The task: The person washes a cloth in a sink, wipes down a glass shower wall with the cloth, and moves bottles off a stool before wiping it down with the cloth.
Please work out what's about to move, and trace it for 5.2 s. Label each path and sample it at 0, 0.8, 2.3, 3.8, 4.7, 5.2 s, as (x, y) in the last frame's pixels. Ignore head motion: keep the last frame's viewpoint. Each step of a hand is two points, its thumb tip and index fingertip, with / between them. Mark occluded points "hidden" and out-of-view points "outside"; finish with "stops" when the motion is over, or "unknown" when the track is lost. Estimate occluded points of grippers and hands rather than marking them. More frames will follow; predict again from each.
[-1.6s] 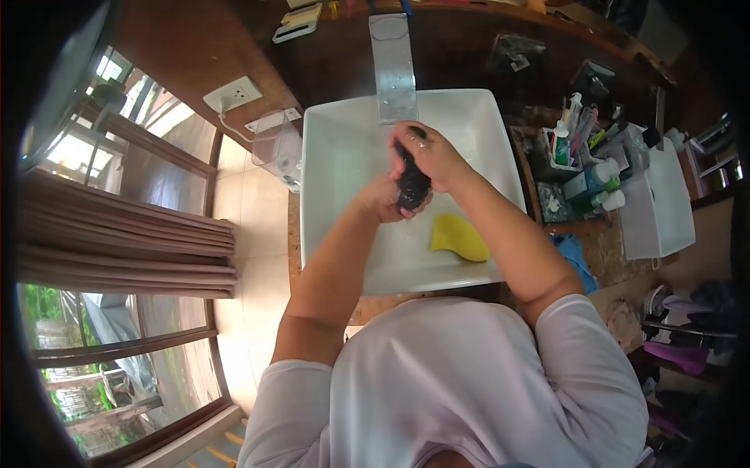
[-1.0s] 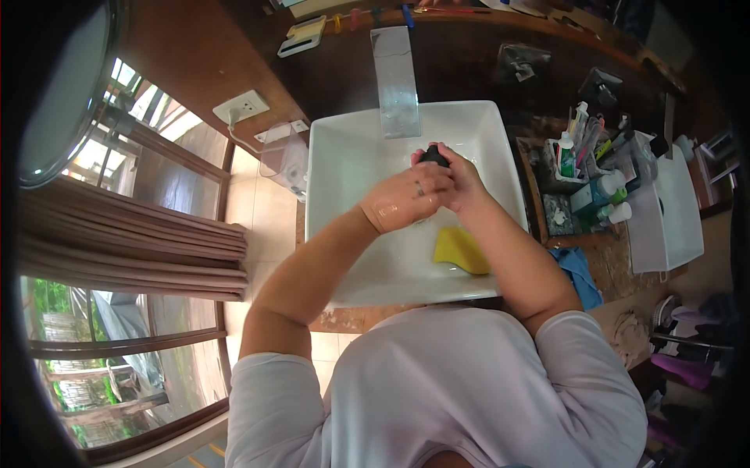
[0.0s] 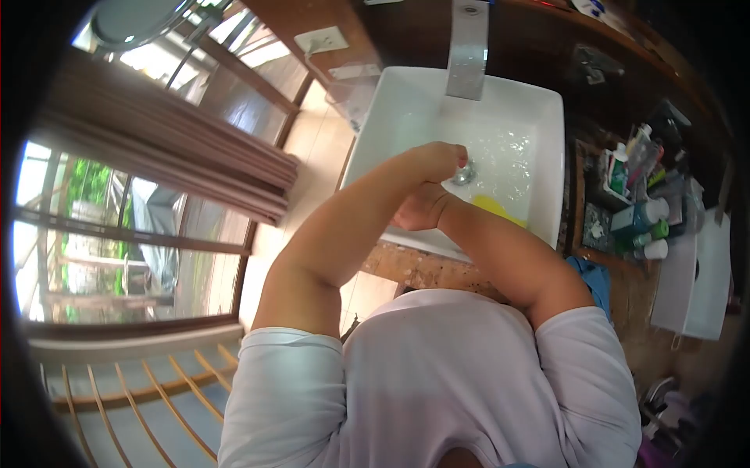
dark gray cloth: (417, 171) (369, 202) outside outside outside outside
left hand: (450, 166)/(460, 162) (360, 189)/(339, 175) outside outside outside outside
right hand: (386, 219)/(384, 209) (396, 212)/(382, 207) (292, 455)/(291, 454) outside (293, 466)/(293, 463) outside/(192, 464)

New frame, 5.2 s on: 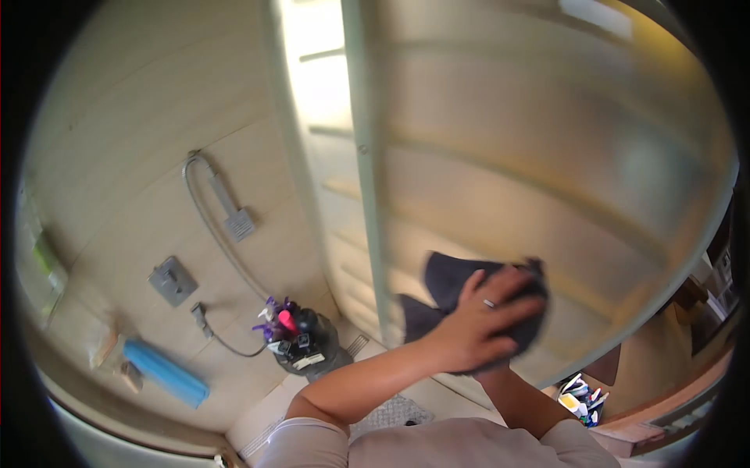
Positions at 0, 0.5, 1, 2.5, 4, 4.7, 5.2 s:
dark gray cloth: (475, 307) (511, 238) (482, 27) hidden (319, 173) outside outside
left hand: (517, 355)/(529, 297) (460, 264)/(476, 233) (459, 174)/(466, 153) (438, 59)/(427, 30) (287, 149)/(282, 146) (347, 136)/(333, 100) (354, 138)/(337, 103)
right hand: (483, 327)/(476, 310) (483, 250)/(482, 238) outside unknown

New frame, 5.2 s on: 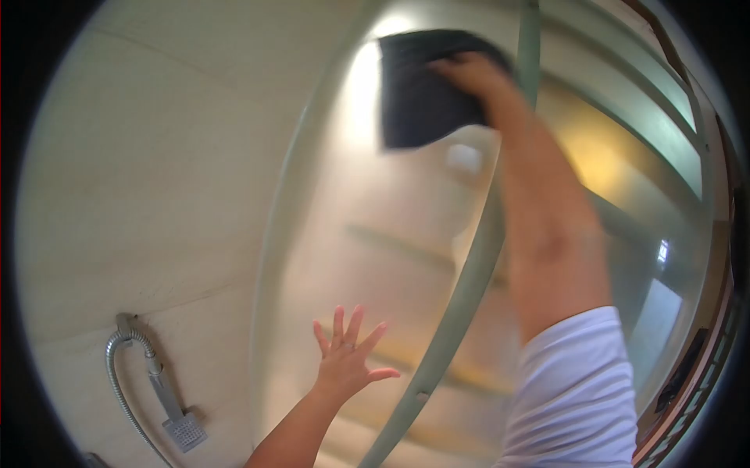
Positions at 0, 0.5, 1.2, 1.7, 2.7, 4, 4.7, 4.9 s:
dark gray cloth: (434, 89) (608, 84) (614, 103) (621, 93) (592, 157) (712, 225) (688, 275) (668, 351)
left hand: (396, 377)/(383, 326) (398, 376)/(385, 326) (449, 266)/(447, 211) (450, 264)/(444, 211) (620, 268)/(632, 231) (642, 232)/(645, 197) (575, 332)/(593, 306) (559, 362)/(579, 337)
right hand: (437, 65)/(451, 61) (564, 63)/(567, 55) (577, 63)/(594, 66) (603, 97)/(613, 90) (589, 181)/(586, 147) (709, 231)/(713, 227) (679, 278)/(689, 263) (664, 347)/(676, 338)

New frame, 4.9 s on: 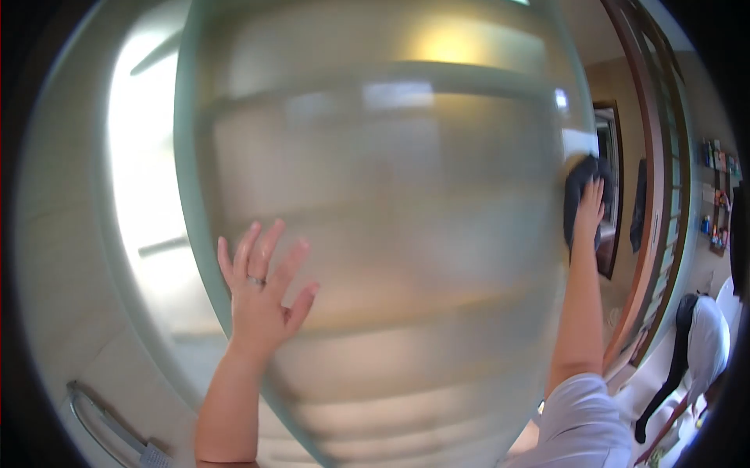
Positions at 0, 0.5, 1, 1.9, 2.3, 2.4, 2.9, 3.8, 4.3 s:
dark gray cloth: (584, 193) (435, 328) (497, 370) (410, 379) (319, 302) (329, 412) (295, 291) (329, 296) (371, 414)
left hand: (308, 285)/(303, 247) (413, 382)/(420, 351) (419, 388)/(420, 361) (388, 424)/(381, 418) (332, 423)/(326, 417) (327, 432)/(325, 428) (251, 293)/(234, 266) (296, 250)/(277, 224) (356, 415)/(344, 404)
right hand: (573, 190)/(587, 173) (405, 368)/(411, 344) (477, 387)/(480, 365) (408, 395)/(405, 377) (298, 343)/(295, 316) (334, 426)/(323, 416) (246, 235)/(238, 201) (310, 244)/(302, 209) (381, 422)/(367, 406)

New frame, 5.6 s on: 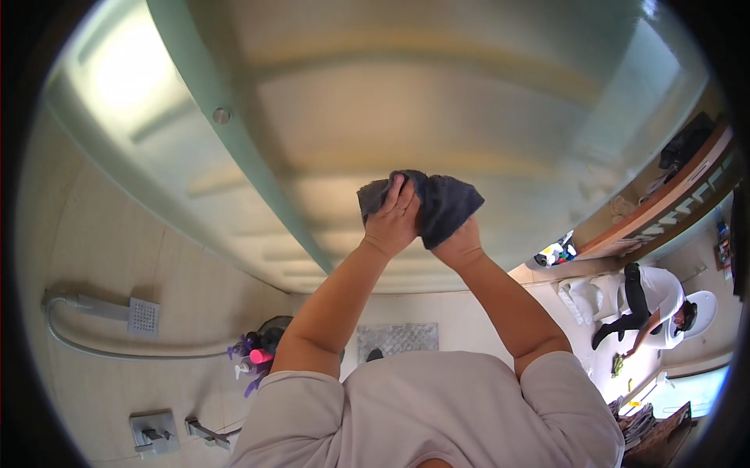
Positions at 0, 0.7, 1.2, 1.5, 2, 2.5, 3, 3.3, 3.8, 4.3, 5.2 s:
dark gray cloth: (428, 205) (311, 62) (302, 212) (194, 174) (219, 219) (137, 183) (300, 266) (329, 232) (324, 266) (352, 239) (413, 226)
left hand: (416, 208)/(416, 195) (271, 12)/outside (305, 193)/(263, 197) (187, 154)/(169, 157) (222, 201)/(198, 200) (139, 176)/(114, 178) (315, 265)/(301, 265) (325, 236)/(313, 230) (315, 265)/(306, 256) (334, 212)/(310, 203) (418, 216)/(418, 204)
right hand: (425, 214)/(424, 190) (273, 22)/outside (328, 225)/(310, 215) (218, 194)/(211, 185) (240, 239)/(239, 232) (143, 198)/(139, 186) (308, 282)/(304, 280) (342, 250)/(345, 236) (336, 283)/(334, 279) (348, 227)/(349, 210) (421, 228)/(424, 217)

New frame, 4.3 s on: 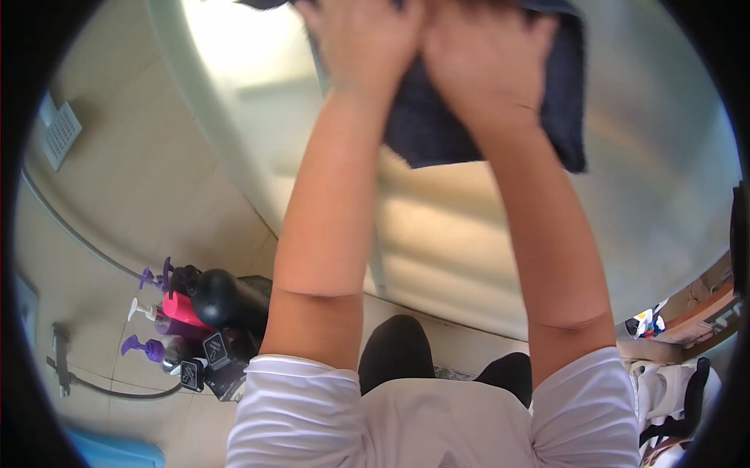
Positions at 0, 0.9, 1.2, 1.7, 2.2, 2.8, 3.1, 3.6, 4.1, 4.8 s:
dark gray cloth: (439, 88) (587, 76) (520, 266) (691, 139) (571, 254) (687, 223) (625, 256) (711, 218) (544, 297) (525, 300)
left hand: outside (597, 53)/(600, 12) (503, 260)/(510, 240) unknown
right hand: (439, 24)/(449, 3) (601, 91)/(608, 63) (520, 273)/(534, 250) unknown

